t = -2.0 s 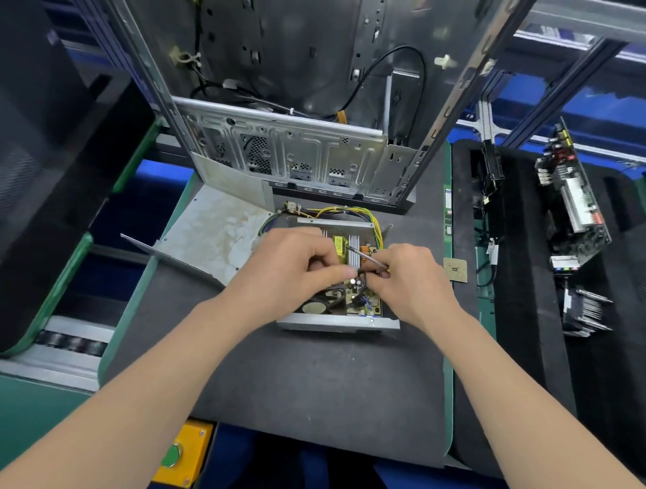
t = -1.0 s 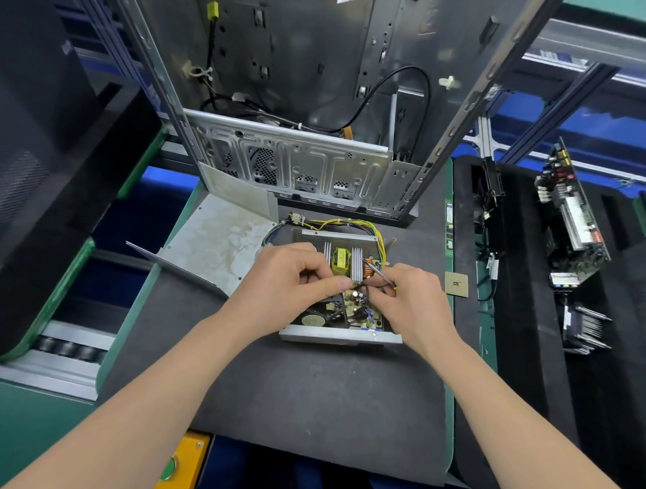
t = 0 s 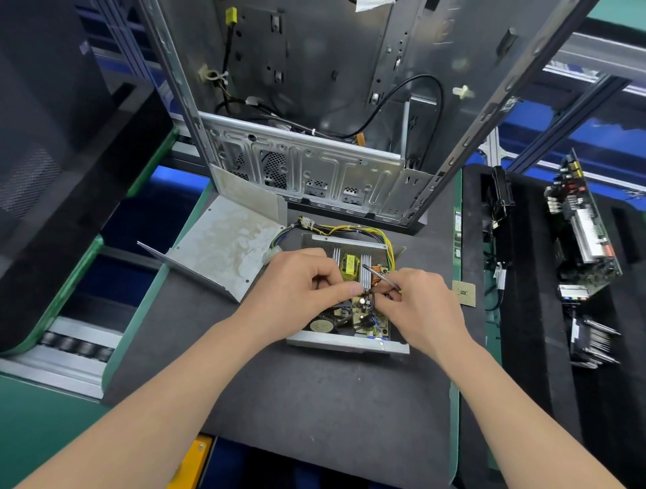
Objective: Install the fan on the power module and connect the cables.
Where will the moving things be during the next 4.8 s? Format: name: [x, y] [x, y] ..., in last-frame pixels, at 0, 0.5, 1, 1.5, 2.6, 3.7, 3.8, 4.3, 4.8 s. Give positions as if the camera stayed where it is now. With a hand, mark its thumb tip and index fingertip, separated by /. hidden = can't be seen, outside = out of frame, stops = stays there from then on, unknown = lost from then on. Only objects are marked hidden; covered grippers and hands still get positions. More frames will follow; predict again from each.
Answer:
black cooling fan with cable: [323, 323] [317, 278] [332, 272] [343, 281] [331, 289] [329, 322] stops
yellow and black screwdriver: [393, 285] [443, 263] [527, 236] [544, 241] [403, 283] [384, 297] stops
left hand: [358, 287]/[338, 300] [322, 206]/[323, 244] [381, 177]/[345, 219] [407, 177]/[368, 225] [368, 222]/[339, 250] [358, 266]/[338, 289] [357, 267]/[335, 288] [357, 271]/[335, 290] [351, 277]/[332, 295]
right hand: [378, 290]/[380, 298] [401, 259]/[402, 254] [466, 227]/[435, 200] [502, 253]/[448, 216] [386, 287]/[386, 295] [380, 298]/[375, 298] [379, 297]/[373, 297] [378, 295]/[380, 302] [380, 297]/[373, 300]

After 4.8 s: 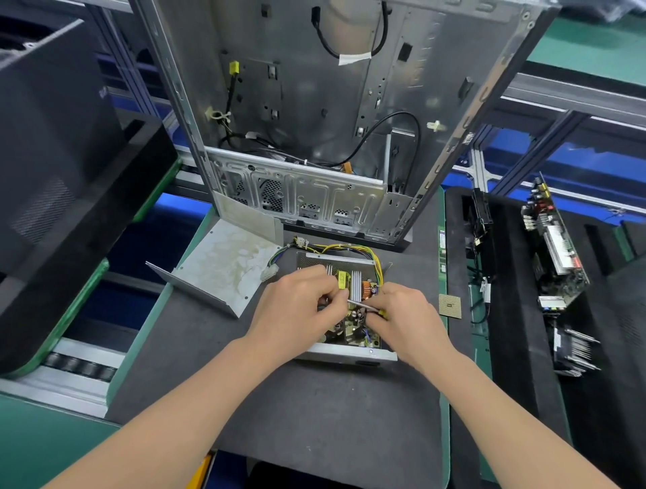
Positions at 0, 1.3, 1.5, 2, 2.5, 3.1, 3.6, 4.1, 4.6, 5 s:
black cooling fan with cable: [325, 334] [327, 316] [323, 316] [330, 330] [326, 332] [321, 325] [321, 328] [321, 333] [331, 335] [329, 336]
left hand: [341, 290]/[324, 307] [344, 301]/[325, 316] [331, 324]/[329, 327] [338, 308]/[349, 309] [339, 307]/[350, 308] [336, 301]/[335, 292] [339, 305]/[333, 296] [340, 312]/[331, 304] [341, 318]/[331, 312] [341, 320]/[332, 314]
right hand: [371, 310]/[364, 313] [364, 320]/[380, 326] [366, 314]/[372, 325] [370, 321]/[371, 314] [381, 325]/[374, 314] [363, 307]/[376, 310] [367, 307]/[377, 309] [369, 308]/[383, 309] [368, 312]/[373, 311] [367, 310]/[373, 315]

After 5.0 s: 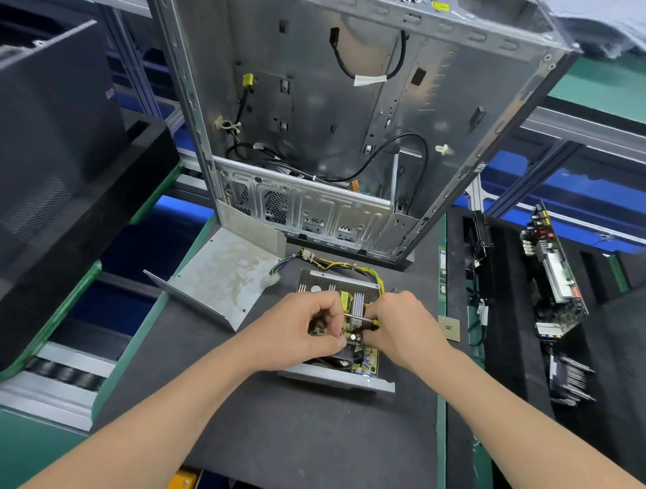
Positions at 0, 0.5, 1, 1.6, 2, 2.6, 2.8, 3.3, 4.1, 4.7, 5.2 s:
black cooling fan with cable: [329, 358] [320, 351] [329, 326] [303, 315] [316, 297] [285, 274] [289, 272] [301, 280] [297, 289] [301, 284] [294, 272]
open power supply module: [342, 334] [342, 334] [342, 334] [323, 341] [325, 330] [312, 332] stops
yellow and black screwdriver: [371, 322] [419, 317] [404, 341] [380, 314] stops
left hand: [343, 341]/[334, 335] [337, 329]/[335, 319] [347, 293]/[341, 281] [346, 258]/[332, 277] [359, 249]/[342, 271] [300, 199]/[303, 248] [307, 198]/[307, 243] [334, 211]/[322, 255] [329, 220]/[320, 263] [328, 210]/[323, 255] [294, 196]/[302, 242]
right hand: [367, 330]/[373, 335] [400, 309]/[395, 316] [392, 310]/[400, 290] [379, 325]/[390, 316] [364, 350]/[372, 327] [343, 334]/[359, 329] [348, 335]/[350, 334] [352, 355]/[343, 348] [342, 352]/[344, 334] [350, 348]/[342, 322] [340, 335]/[348, 325]

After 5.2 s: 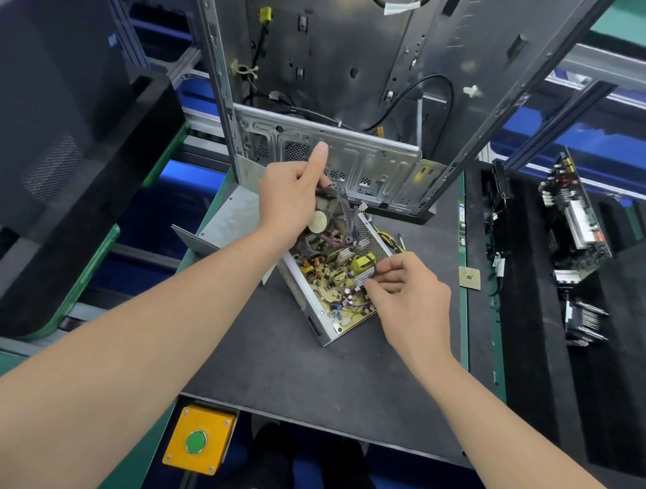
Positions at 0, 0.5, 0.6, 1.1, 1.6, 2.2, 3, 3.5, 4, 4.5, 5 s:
black cooling fan with cable: [323, 222] [330, 226] [331, 227] [338, 234] [343, 239] [340, 243] stops
left hand: [322, 142]/[330, 191] [324, 145]/[337, 191] [324, 146]/[337, 193] [335, 157]/[342, 203] [345, 168]/[344, 214] [346, 169]/[348, 214] [344, 169]/[347, 213] [345, 171]/[347, 215] [347, 172]/[347, 217] stops
right hand: [370, 282]/[378, 272] [371, 278]/[372, 286] [370, 279]/[372, 287] [371, 290]/[373, 296] [372, 290]/[370, 294] [366, 294]/[366, 298] [366, 294]/[366, 295] [363, 293]/[362, 303] [364, 303]/[360, 306] [373, 306]/[359, 306] [374, 305]/[356, 304]

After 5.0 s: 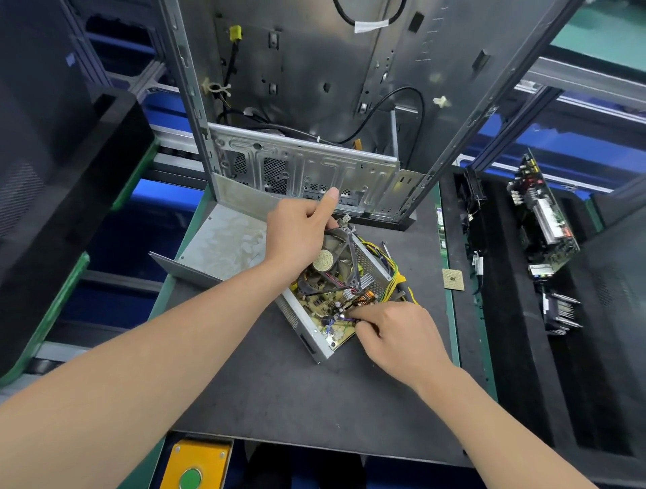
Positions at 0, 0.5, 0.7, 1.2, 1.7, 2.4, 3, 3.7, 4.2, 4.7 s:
left hand: [332, 187]/[333, 232] [333, 188]/[334, 233] [332, 188]/[333, 233] [332, 188]/[335, 233] [331, 187]/[333, 231] [346, 184]/[339, 227] [348, 182]/[345, 224] [346, 188]/[344, 230] [345, 191]/[344, 231] [350, 197]/[344, 237]
right hand: [366, 317]/[347, 316] [364, 318]/[356, 314] [367, 318]/[352, 311] [361, 324]/[343, 310] [372, 317]/[348, 308] [356, 303]/[352, 307] [356, 311]/[362, 316] [353, 307]/[358, 313] [353, 306]/[358, 310] [363, 304]/[353, 305]

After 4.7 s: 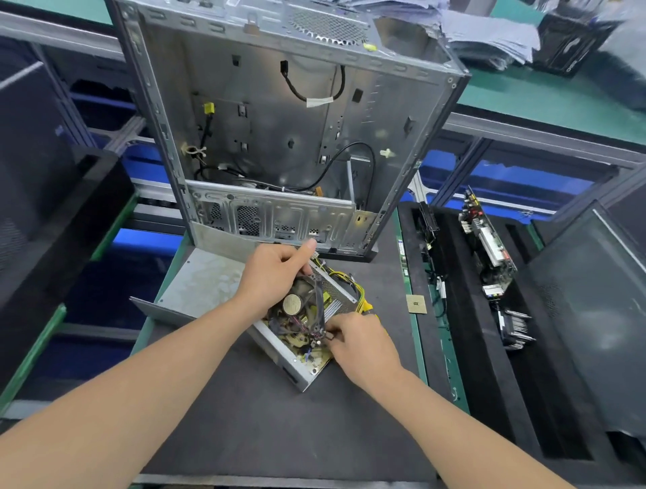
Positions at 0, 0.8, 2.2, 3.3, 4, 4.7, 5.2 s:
black cooling fan with cable: [296, 305] [308, 308] [316, 326] [323, 331] [319, 332] [317, 332] [307, 332]
open power supply module: [306, 328] [318, 322] [327, 313] [326, 314] [335, 315] stops
left hand: [312, 237]/[310, 272] [354, 286]/[324, 284] [321, 312]/[326, 315] [329, 318]/[331, 317] [327, 323]/[327, 322] [327, 319]/[322, 322] [312, 321]/[306, 322]
right hand: [332, 333]/[323, 334] [369, 291]/[375, 287] [366, 309]/[378, 301] [365, 312]/[377, 303] [352, 343]/[359, 336] [363, 311]/[352, 314] [332, 331]/[330, 329]

